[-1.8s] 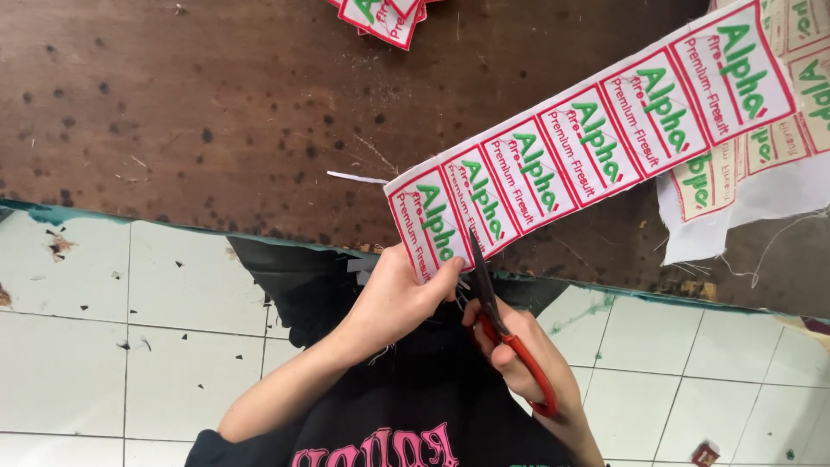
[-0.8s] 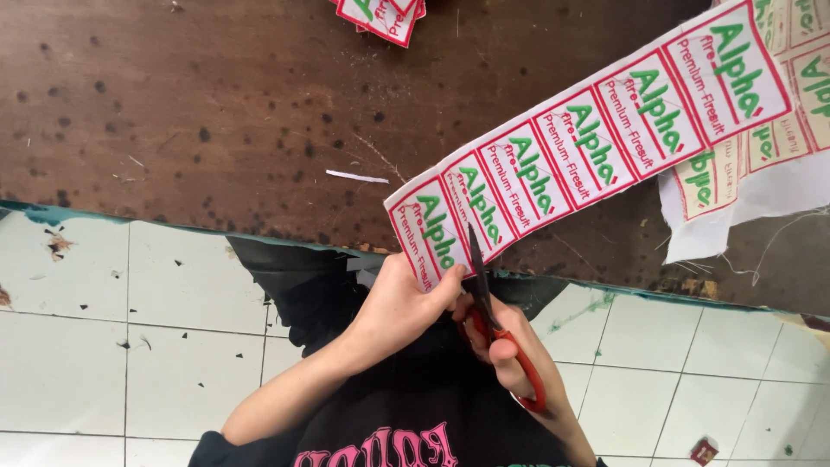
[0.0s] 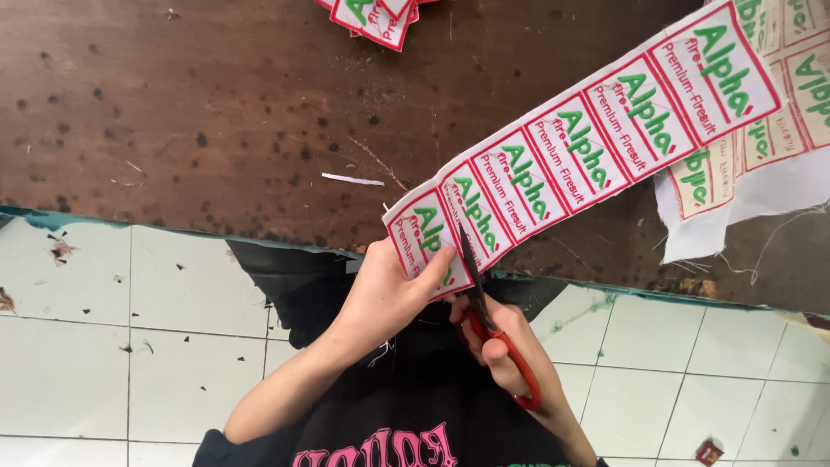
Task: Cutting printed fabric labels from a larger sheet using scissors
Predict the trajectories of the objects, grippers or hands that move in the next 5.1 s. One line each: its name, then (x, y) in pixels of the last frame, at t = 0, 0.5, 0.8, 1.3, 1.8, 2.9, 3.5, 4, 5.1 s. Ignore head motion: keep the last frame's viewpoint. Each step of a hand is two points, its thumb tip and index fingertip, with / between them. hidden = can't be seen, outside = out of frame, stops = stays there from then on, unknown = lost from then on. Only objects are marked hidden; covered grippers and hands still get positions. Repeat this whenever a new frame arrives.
red-handled scissors: (485, 315) (480, 317) (482, 316) (484, 315) (484, 310) (483, 309) (480, 313) (479, 306) (474, 300)
strip of Alpha fabric labels: (584, 153) (578, 156) (577, 155) (583, 154) (581, 151) (575, 163) (562, 160) stops
left hand: (450, 248)/(449, 269) (448, 250)/(444, 279) (452, 252)/(452, 281) (446, 240)/(443, 259) (448, 244)/(454, 249) (436, 225)/(407, 248) (433, 226)/(406, 248) (431, 230)/(426, 240) (430, 230)/(440, 195)
right hand: (502, 347)/(457, 332) (496, 345)/(453, 333) (495, 334)/(448, 323) (498, 345)/(456, 326) (497, 332)/(466, 328) (475, 353)/(428, 317) (496, 354)/(443, 311) (497, 337)/(452, 325) (485, 322)/(460, 323)

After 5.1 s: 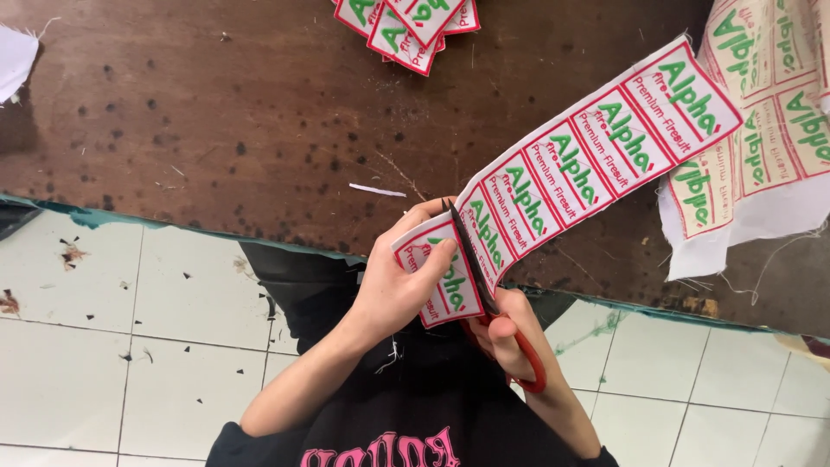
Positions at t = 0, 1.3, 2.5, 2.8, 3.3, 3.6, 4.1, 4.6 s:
red-handled scissors: (490, 306) (536, 329) (515, 325) (514, 320) (510, 316) (507, 312) stops
strip of Alpha fabric labels: (571, 175) (602, 155) stops
single Alpha fabric label: hidden (455, 330) (433, 242) (434, 248) (428, 250) stops
left hand: (452, 238)/(461, 206) (483, 338)/(462, 309) (488, 242)/(493, 243) (492, 241)/(475, 265) (490, 244)/(492, 248) (487, 242)/(478, 256) (495, 253)/(494, 248) (483, 236)/(476, 265)
right hand: (503, 325)/(474, 330) (496, 319)/(493, 303) (541, 368)/(469, 315) (537, 357)/(469, 312) (535, 349)/(458, 304) (529, 341)/(467, 319) (529, 350)/(455, 304) (518, 336)/(465, 317)

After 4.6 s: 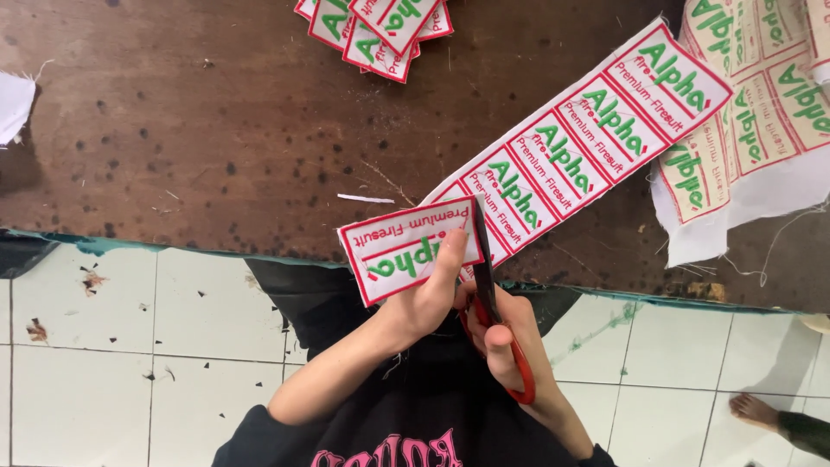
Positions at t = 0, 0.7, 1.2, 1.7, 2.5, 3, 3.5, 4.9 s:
red-handled scissors: (490, 309) (489, 307) (494, 306) (552, 296) (559, 290) (536, 302) (497, 326) (489, 318)
single Alpha fabric label: (410, 249) (420, 264) (427, 277) (453, 336) (480, 295) (447, 277) (412, 253) (408, 261)
left hand: (466, 236)/(463, 265) (477, 250)/(469, 272) (488, 267)/(474, 294) (468, 374)/(443, 381) (477, 397)/(507, 305) (488, 286)/(526, 271) (476, 255)/(479, 246) (472, 253)/(465, 266)
right hand: (502, 334)/(458, 318) (494, 341)/(445, 305) (498, 333)/(457, 310) (519, 319)/(502, 278) (506, 304)/(507, 268) (499, 304)/(491, 269) (510, 365)/(458, 317) (510, 348)/(459, 326)

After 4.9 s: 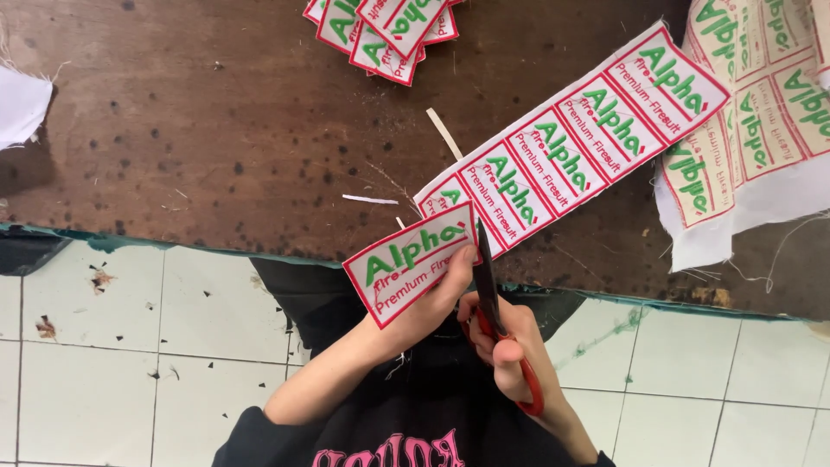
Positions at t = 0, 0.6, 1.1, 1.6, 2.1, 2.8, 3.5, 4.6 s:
red-handled scissors: (492, 319) (490, 317) (493, 314) (494, 309) (501, 310) (539, 303) (541, 305) (494, 326)
strip of Alpha fabric labels: (573, 145) (573, 145) (573, 145) (573, 145) (573, 145) (573, 145) (573, 145) (547, 143)
single Alpha fabric label: (412, 262) (414, 263) (421, 259) (425, 265) (432, 277) (467, 297) (421, 31) (421, 31)
left hand: (476, 254)/(469, 267) (479, 261)/(477, 262) (478, 259)/(473, 278) (485, 266)/(468, 283) (494, 288)/(488, 289) (456, 276)/(451, 295) unknown
right hand: (512, 349)/(462, 328) (506, 348)/(452, 319) (515, 362)/(441, 298) (506, 344)/(457, 315) (510, 344)/(453, 302) (500, 299)/(490, 293) (518, 299)/(497, 300) (504, 362)/(471, 336)

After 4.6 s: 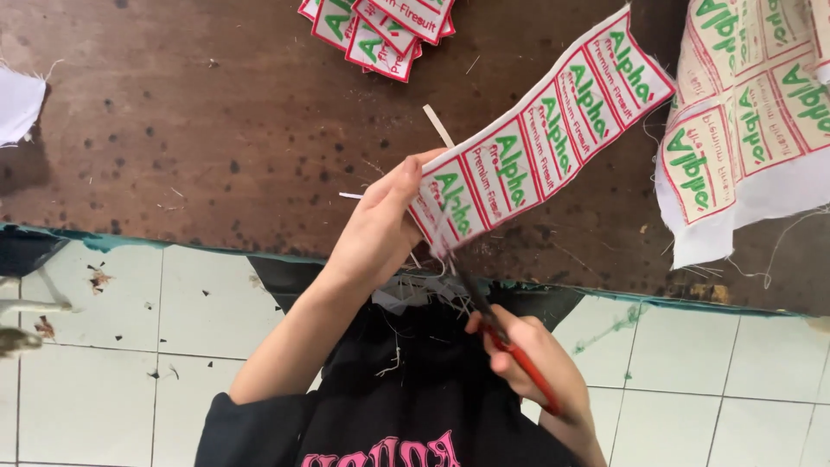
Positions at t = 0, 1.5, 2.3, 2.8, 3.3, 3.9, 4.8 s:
red-handled scissors: (493, 324) (498, 301) (493, 303) stops
strip of Alpha fabric labels: (545, 140) (524, 148) (522, 152) (524, 161) (522, 163) (522, 175) (523, 178)
left hand: (419, 167)/(460, 159) (460, 228)/(458, 225) (459, 231)/(461, 237) (462, 241)/(461, 263) (451, 215)/(459, 203) (454, 227)/(440, 257) (454, 212)/(462, 214)
right hand: (503, 360)/(470, 334) (515, 332)/(472, 317) (508, 330)/(470, 320) (509, 334)/(464, 314) (495, 330)/(468, 318) (499, 328)/(468, 319) (487, 335)/(469, 313)

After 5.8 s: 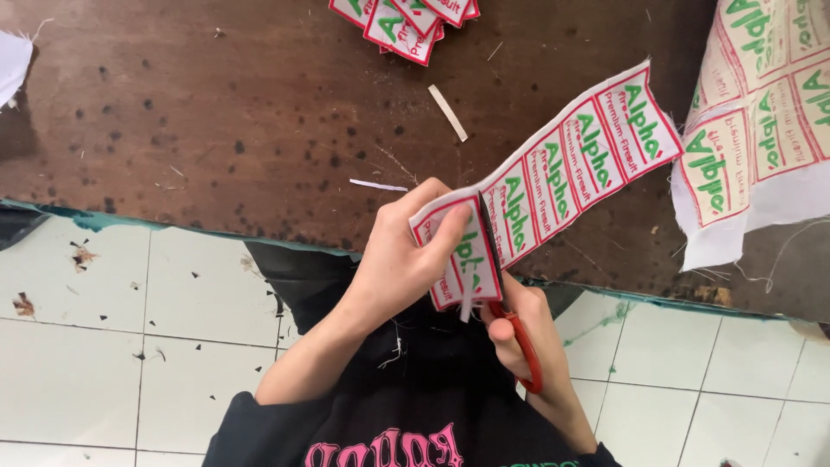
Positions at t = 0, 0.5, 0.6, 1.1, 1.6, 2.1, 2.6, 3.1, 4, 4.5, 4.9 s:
red-handled scissors: (501, 293) (504, 293) (504, 296) (505, 297) (508, 294) (505, 294) (508, 299) (556, 290) (542, 293) (512, 321) (508, 317)
strip of Alpha fabric labels: (551, 182) (553, 176) (552, 178) (558, 177) (584, 154) (575, 159) stops
single Alpha fabric label: hidden hidden hidden hidden (461, 261) (459, 271) (457, 260) (475, 304) (445, 274) (420, 242) (425, 248)
left hand: (467, 208)/(457, 228) (463, 213)/(466, 228) (463, 210)/(462, 228) (466, 217)/(450, 240) (466, 219)/(468, 235) (469, 229)/(469, 245) (462, 238)/(467, 239) (484, 318)/(469, 300) (500, 280)/(520, 257) (489, 236)/(493, 237) (491, 244)/(485, 252)
right hand: (502, 328)/(473, 303) (498, 331)/(484, 311) (505, 336)/(490, 326) (518, 325)/(494, 325) (500, 313)/(475, 304) (522, 329)/(473, 309) (460, 303)/(466, 287) (517, 290)/(507, 288) (521, 302)/(495, 294) (526, 359)/(467, 305) (520, 350)/(468, 309)

